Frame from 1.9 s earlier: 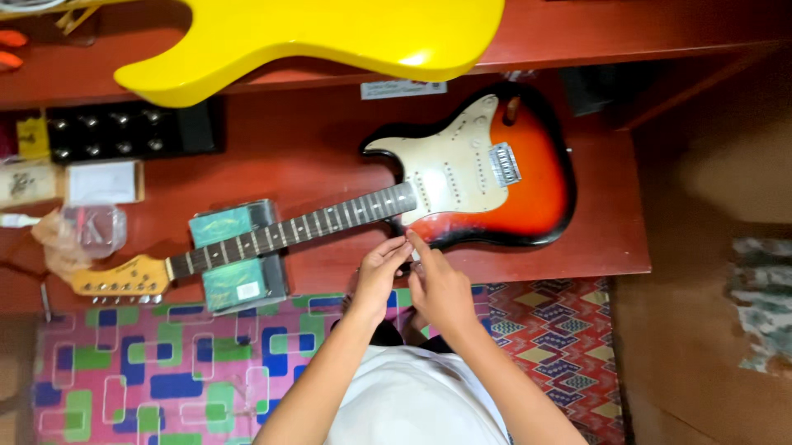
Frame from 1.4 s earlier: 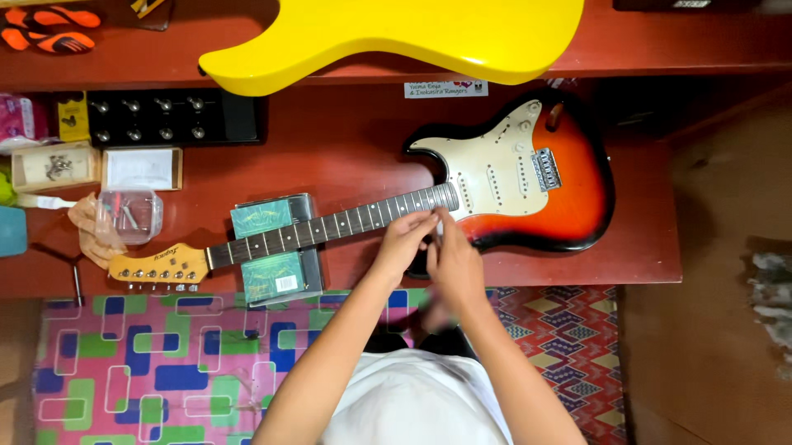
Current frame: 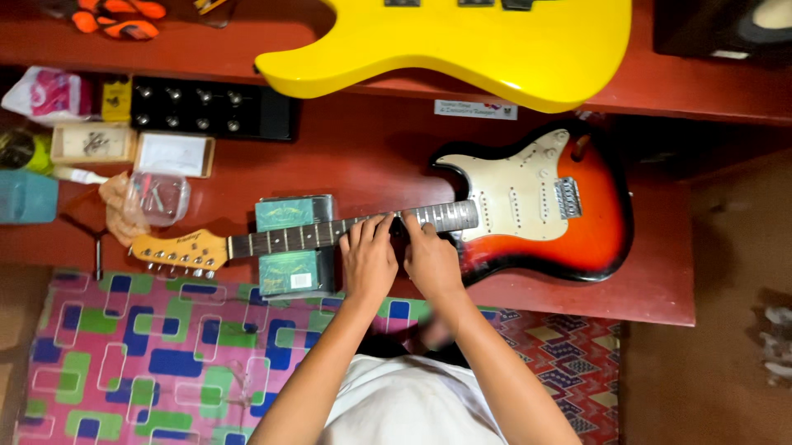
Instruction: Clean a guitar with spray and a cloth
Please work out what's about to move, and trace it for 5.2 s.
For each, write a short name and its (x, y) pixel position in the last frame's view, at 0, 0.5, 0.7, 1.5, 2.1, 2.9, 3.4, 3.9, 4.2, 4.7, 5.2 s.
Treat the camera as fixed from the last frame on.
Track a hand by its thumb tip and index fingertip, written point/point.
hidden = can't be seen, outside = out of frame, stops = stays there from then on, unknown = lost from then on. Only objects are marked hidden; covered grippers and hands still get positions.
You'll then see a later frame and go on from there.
small clear spray bottle: (405, 232) (345, 239) (340, 240) (321, 244) (456, 226) (244, 230) (119, 228) (96, 241) (91, 234) (83, 223) (83, 220)
orange-tan cloth: (121, 208) (121, 208) (121, 208) (121, 208) (121, 208) (121, 208) (121, 201) (6, 192) outside outside outside
left hand: (386, 240)/(391, 216) (320, 273)/(306, 225) (281, 285)/(247, 223) (300, 297)/(284, 225) (434, 281)/(413, 203) (217, 288)/(185, 234) (130, 232)/(116, 211) outside outside outside outside
right hand: (414, 248)/(406, 214) (345, 264)/(343, 227) (291, 279)/(289, 231) (309, 267)/(310, 236) (452, 244)/(451, 213) (225, 254)/(224, 206) (82, 234)/(82, 216) (61, 244)/(62, 224) (56, 227)/(55, 216) (45, 226)/(55, 216) (6, 255)/(18, 227)

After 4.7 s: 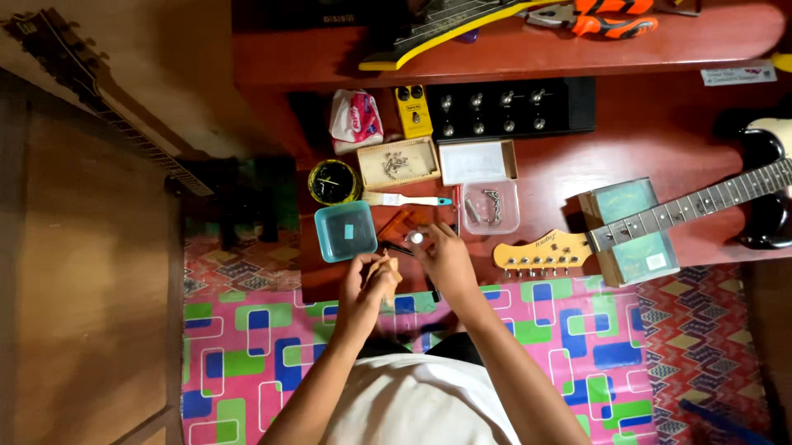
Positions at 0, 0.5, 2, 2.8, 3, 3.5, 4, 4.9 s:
orange-tan cloth: (385, 277) (390, 288) outside outside outside outside (720, 182) (778, 165)
left hand: (388, 276)/(382, 260) (379, 271)/(386, 261) outside outside outside (791, 208)/(791, 177) (717, 227)/(712, 191) (789, 205)/(788, 174)
right hand: (408, 247)/(416, 235) (441, 276)/(442, 246) outside outside outside outside/(791, 168) (720, 233)/(708, 200) (787, 207)/(786, 169)

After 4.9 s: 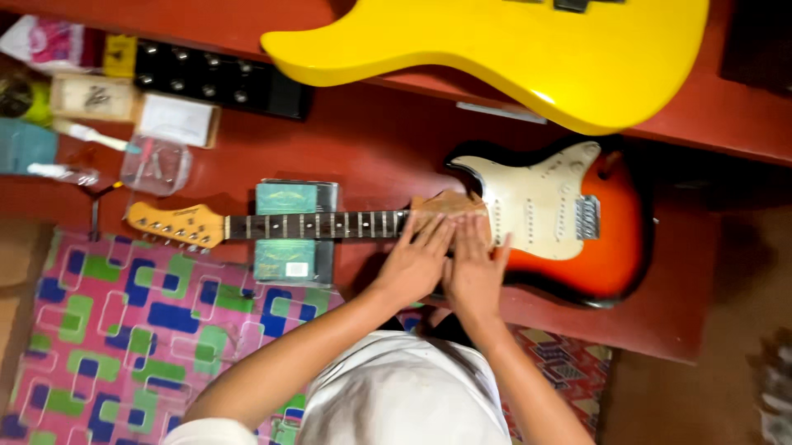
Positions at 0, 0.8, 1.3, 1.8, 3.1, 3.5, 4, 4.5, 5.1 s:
orange-tan cloth: (448, 213) (277, 205) (344, 218) (332, 215) (468, 214) (479, 250) (461, 211) (459, 224) (367, 213)
left hand: (445, 259)/(453, 225) (277, 262)/(281, 226) (331, 274)/(343, 241) (318, 265)/(329, 226) (462, 250)/(469, 216) (466, 234)/(460, 237) (442, 237)/(437, 249) (453, 250)/(458, 229) (354, 248)/(361, 218)
right hand: (448, 262)/(458, 221) (288, 275)/(285, 227) (350, 270)/(359, 230) (338, 265)/(337, 222) (490, 247)/(490, 215) (512, 216)/(504, 224) (484, 237)/(488, 233) (477, 249)/(469, 222) (365, 242)/(365, 208)

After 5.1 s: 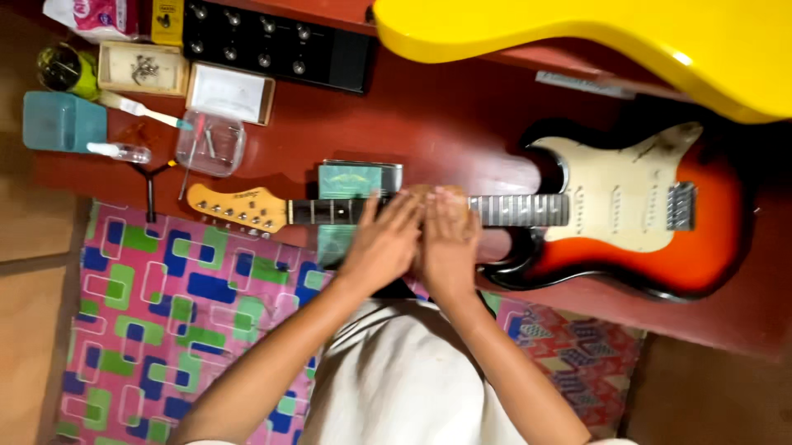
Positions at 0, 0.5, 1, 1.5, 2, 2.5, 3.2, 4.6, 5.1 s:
orange-tan cloth: (436, 204) (514, 200) (519, 205) (434, 215) (291, 207) (325, 206) (528, 198) (344, 200) (366, 204)
left hand: (422, 242)/(430, 209) (486, 252)/(506, 219) (493, 253)/(511, 222) (410, 262)/(425, 228) (276, 250)/(287, 221) (291, 249)/(304, 217) (507, 262)/(533, 218) (299, 237)/(316, 203) (323, 250)/(337, 211)
right hand: (430, 235)/(433, 198) (512, 243)/(527, 208) (517, 245)/(529, 210) (427, 254)/(441, 208) (295, 258)/(295, 208) (335, 264)/(330, 211) (533, 256)/(543, 204) (348, 255)/(349, 201) (360, 260)/(375, 206)

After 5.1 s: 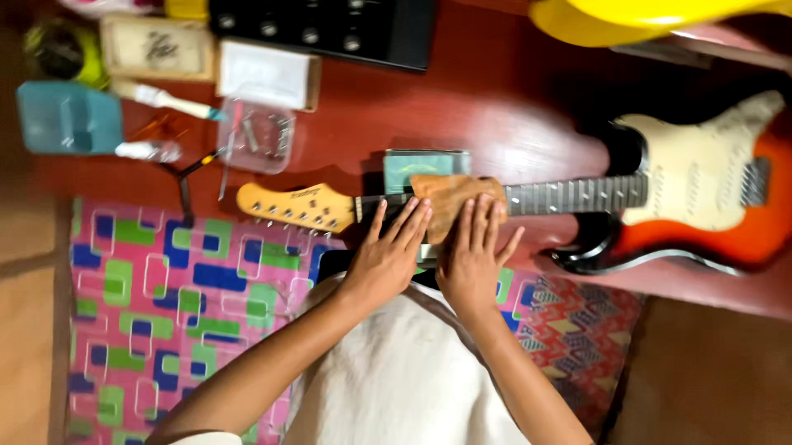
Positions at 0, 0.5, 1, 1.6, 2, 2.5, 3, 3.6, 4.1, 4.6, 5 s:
orange-tan cloth: (455, 200) (415, 197) (625, 174) (614, 172) (571, 175) (527, 174) (401, 194) (598, 171) (419, 180) (183, 199) (146, 163)
left hand: (412, 252)/(430, 211) (378, 263)/(388, 229) (604, 237)/(636, 203) (593, 230)/(626, 196) (547, 237)/(569, 192) (533, 228)/(542, 199) (383, 222)/(394, 204) (615, 212)/(652, 185) (413, 215)/(429, 196) (167, 225)/(169, 214) (107, 168)/(93, 152)
right hand: (444, 257)/(465, 201) (404, 277)/(397, 215) (635, 229)/(667, 187) (625, 237)/(638, 191) (562, 245)/(575, 188) (531, 241)/(536, 188) (426, 255)/(409, 199) (634, 228)/(646, 185) (432, 260)/(433, 201) (211, 259)/(223, 227) (133, 259)/(143, 231)

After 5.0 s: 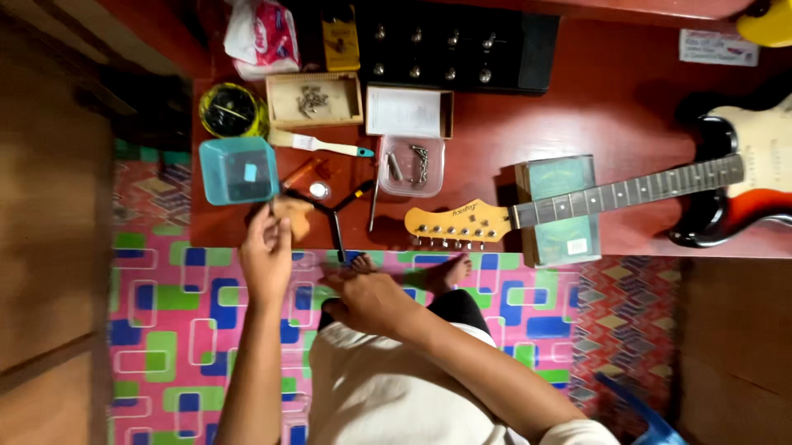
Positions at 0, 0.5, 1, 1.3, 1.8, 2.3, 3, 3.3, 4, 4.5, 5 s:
small clear spray bottle: (319, 189) (319, 189) (328, 198) (401, 249) (474, 276) (492, 256) (416, 250) (425, 251) (460, 256) (430, 263) (487, 283)
left hand: (287, 223)/(271, 209) (289, 222)/(279, 212) (282, 227)/(277, 215) (371, 239)/(383, 215) (485, 265)/(488, 251) (449, 236)/(457, 234) (405, 226)/(413, 221) (422, 234)/(423, 235) (395, 240)/(398, 240) (409, 249)/(395, 257) (497, 257)/(501, 265)
right hand: (328, 305)/(327, 278) (327, 260)/(327, 244) (311, 211)/(308, 190) (375, 252)/(397, 211) (470, 282)/(480, 240) (491, 256)/(503, 222) (416, 250)/(417, 219) (420, 264)/(425, 215) (453, 263)/(460, 235) (430, 277)/(430, 248) (476, 289)/(501, 261)

